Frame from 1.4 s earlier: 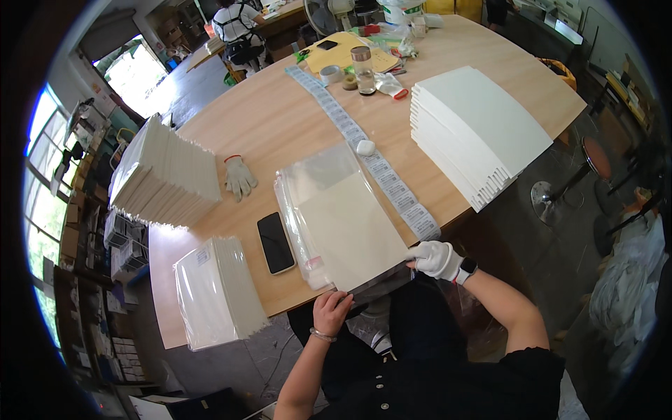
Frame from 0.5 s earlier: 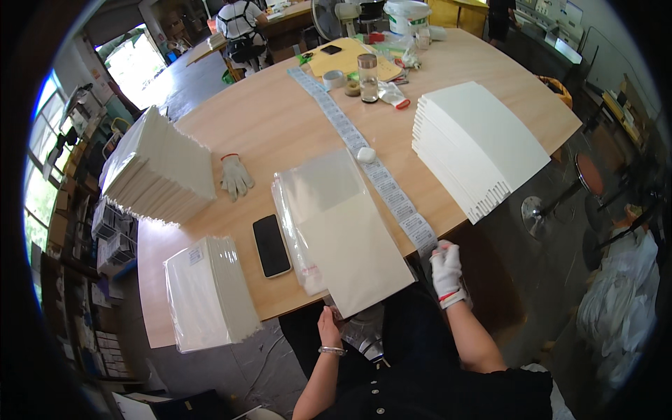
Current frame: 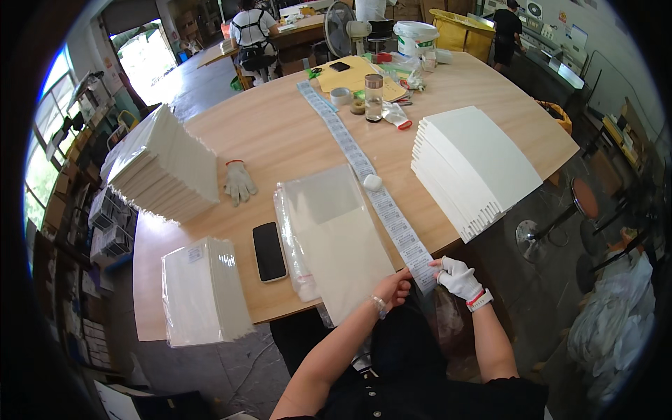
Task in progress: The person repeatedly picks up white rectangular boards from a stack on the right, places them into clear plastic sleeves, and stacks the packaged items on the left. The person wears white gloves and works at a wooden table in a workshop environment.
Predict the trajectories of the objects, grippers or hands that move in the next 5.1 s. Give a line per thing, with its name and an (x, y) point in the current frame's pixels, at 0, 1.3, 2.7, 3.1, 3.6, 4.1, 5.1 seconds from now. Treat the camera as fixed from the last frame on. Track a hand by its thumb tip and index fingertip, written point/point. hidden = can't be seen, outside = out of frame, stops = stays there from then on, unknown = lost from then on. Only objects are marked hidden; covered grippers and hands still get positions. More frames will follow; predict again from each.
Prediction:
white rectangular board: (352, 262) (353, 265) (189, 294) stops
white rectangular board: (485, 155) (485, 155) (485, 155) (488, 152) (499, 157) (385, 320) (381, 291)
clear plastic sleeve: (352, 262) (353, 265) (189, 294) stops
long strip of barcode labels: (375, 192) (367, 172) stops
barcode sticker: (427, 281) (350, 227) (192, 254) stops
left hand: (406, 271)/(407, 278) (341, 324)/(338, 316) (151, 344)/(139, 339) (272, 313)/(272, 309) (329, 269)/(326, 263) (330, 270)/(327, 262) (355, 280)/(356, 273)
right hand: (436, 273)/(432, 267) (356, 217)/(364, 206) (363, 274)/(359, 274) (541, 205)/(527, 201) (532, 194)/(527, 191) (441, 322)/(432, 317) (425, 320)/(421, 322)

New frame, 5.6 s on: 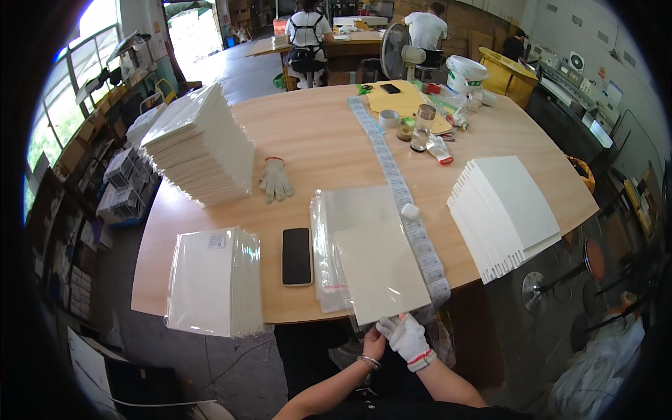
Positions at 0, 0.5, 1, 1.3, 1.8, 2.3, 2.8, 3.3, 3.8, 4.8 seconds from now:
white rectangular board: (382, 268) (379, 269) (372, 271) (378, 270) (383, 275) (375, 278) (380, 283) (380, 283) (378, 279) (364, 286)
clear plastic sleeve: (381, 265) (380, 276) (373, 278) (379, 278) (382, 278) (375, 278) (380, 283) (380, 283) (378, 279) (364, 286)
long strip of barcode labels: (402, 194) (402, 194) (402, 194) (402, 194) (402, 194) (402, 194) (406, 202) (411, 208) (404, 197) (404, 197)
barcode sticker: hidden hidden hidden hidden hidden hidden hidden (448, 294) (395, 252) (379, 251)
left hand: (386, 330)/(386, 322) (352, 329)/(362, 328) (338, 330)/(354, 332) (334, 333)/(331, 325) (344, 335)/(344, 333) (337, 319)/(338, 324) (350, 321)/(350, 316) (437, 293)/(427, 300) (364, 322)/(361, 313) (338, 332)/(331, 312)
right hand: (405, 313)/(397, 312) (381, 332)/(381, 331) (505, 286)/(500, 292) (454, 340)/(455, 334) (424, 318)/(421, 318) (419, 305)/(420, 307) (444, 296)/(449, 298) (460, 309)/(464, 302) (406, 246)/(404, 246) (408, 322)/(405, 310)

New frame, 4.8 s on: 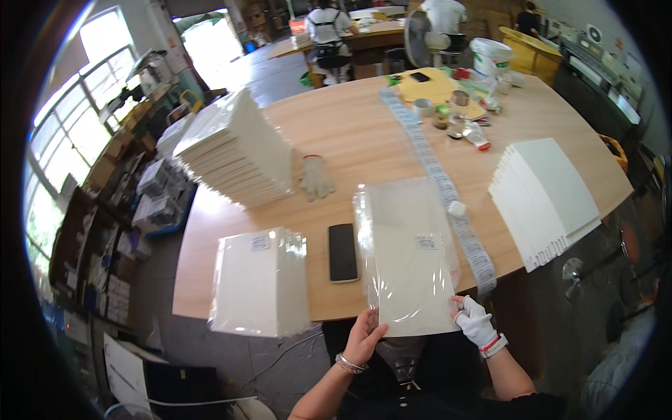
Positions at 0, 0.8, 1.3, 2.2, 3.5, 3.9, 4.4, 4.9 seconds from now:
white rectangular board: (412, 278) (247, 279) stops
white rectangular board: (558, 184) (558, 184) (558, 184) (566, 180) (451, 299) (428, 258) (426, 258) (417, 261)
clear plastic sleeve: (412, 278) (247, 279) stops
clear plastic sleeve: hidden (412, 239) (412, 239) (407, 239) (412, 238) (427, 255) (427, 266) (418, 269)
barcode sticker: (425, 243) (263, 239) stops
left hand: (385, 326)/(379, 306) (199, 312)/(188, 301) (292, 325)/(286, 309) (388, 273)/(387, 269) (432, 303)/(437, 299) (428, 322)/(430, 315) (400, 325)/(409, 323) (386, 324)/(400, 326)
right hand: (454, 313)/(451, 302) (318, 305)/(307, 300) (570, 237)/(577, 223) (589, 222)/(584, 219) (465, 340)/(459, 342) (436, 302)/(427, 305) (424, 327)/(425, 327) (535, 286)/(533, 287)

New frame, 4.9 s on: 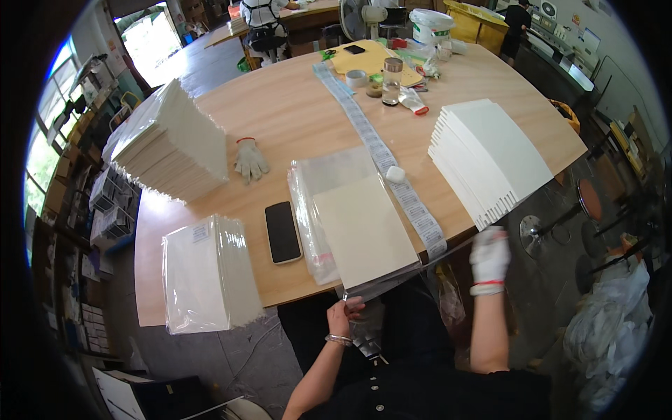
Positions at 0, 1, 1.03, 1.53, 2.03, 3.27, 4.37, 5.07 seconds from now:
white rectangular board: (364, 231) (367, 240) (366, 240) (371, 246) (371, 246) (373, 251) (195, 272) (195, 272)
clear plastic sleeve: (366, 238) (367, 240) (366, 240) (371, 246) (371, 246) (373, 251) (195, 272) (195, 272)
barcode sticker: hidden hidden hidden hidden (443, 254) (376, 210) (202, 228) (202, 228)
left hand: (342, 298)/(358, 299) (343, 294)/(340, 300) (342, 292)/(339, 300) (332, 300)/(329, 296) (433, 250)/(426, 260) (355, 304)/(350, 295) (162, 318)/(150, 304) (327, 335)/(329, 328)
right hand: (493, 245)/(491, 247) (418, 263)/(423, 266) (417, 261)/(422, 265) (447, 251)/(456, 252) (456, 257)/(452, 251) (389, 200)/(395, 197) (262, 277)/(256, 273) (403, 180)/(411, 173)

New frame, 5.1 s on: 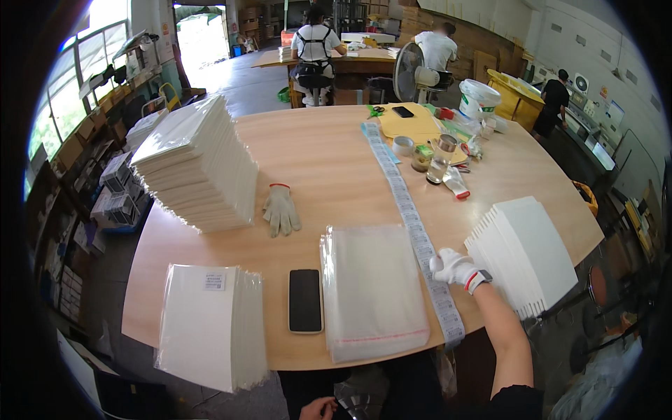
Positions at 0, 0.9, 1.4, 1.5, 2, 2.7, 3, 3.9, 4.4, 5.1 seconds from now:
white rectangular board: (538, 247) (538, 247) (539, 249) (537, 249) (552, 250) (420, 359) (420, 355) (404, 337) (393, 314) (394, 316)
clear plastic sleeve: (376, 289) (376, 289) (376, 289) (376, 289) (377, 285) (375, 280) (375, 284) (398, 315) (396, 321) (395, 324)
small white earbud case: (436, 264) (407, 189) stops
left hand: (327, 406)/(330, 400) (323, 408)/(324, 403) (324, 400)/(329, 397) (330, 400)/(335, 399) (357, 324)/(356, 315) (356, 314)/(353, 305) (354, 313)/(348, 311) (396, 384)/(395, 375) (368, 379)/(368, 370) (349, 376)/(361, 380)
right hand: (434, 266)/(441, 259) (436, 267)/(436, 263) (558, 302)/(552, 302) (557, 298)/(551, 297) (567, 281)/(563, 284) (462, 379)/(454, 374) (453, 383)/(443, 382) (418, 382)/(413, 384) (409, 373)/(401, 374) (516, 338)/(515, 340)

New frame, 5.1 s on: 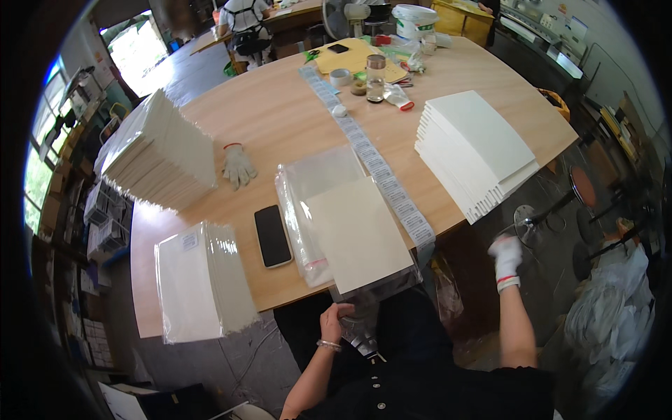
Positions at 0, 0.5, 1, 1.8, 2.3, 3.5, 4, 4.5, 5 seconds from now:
white rectangular board: (358, 234) (353, 235) (349, 243) (351, 253) (351, 253) (337, 254) (184, 286) stops
clear plastic sleeve: (360, 241) (356, 243) (350, 243) (351, 253) (351, 253) (337, 254) (184, 286) stops
long strip of barcode labels: (373, 160) (373, 160) (373, 160) (376, 174) (366, 164) (365, 158) stops
barcode sticker: hidden hidden hidden (435, 263) (438, 252) (339, 210) (185, 241) stops
left hand: (333, 304)/(346, 306) (341, 309)/(341, 302) (330, 295)/(329, 301) (408, 265)/(410, 271) (420, 256)/(418, 263) (319, 311)/(310, 290) (166, 330)/(161, 316) (170, 352)/(162, 338) (322, 280)/(319, 260)
right hand: (493, 236)/(493, 239) (413, 273)/(410, 270) (402, 262)/(408, 260) (440, 266)/(435, 254) (447, 251)/(449, 245) (382, 274)/(379, 261) (211, 301)/(206, 295) (482, 198)/(484, 189) (524, 153)/(517, 168)

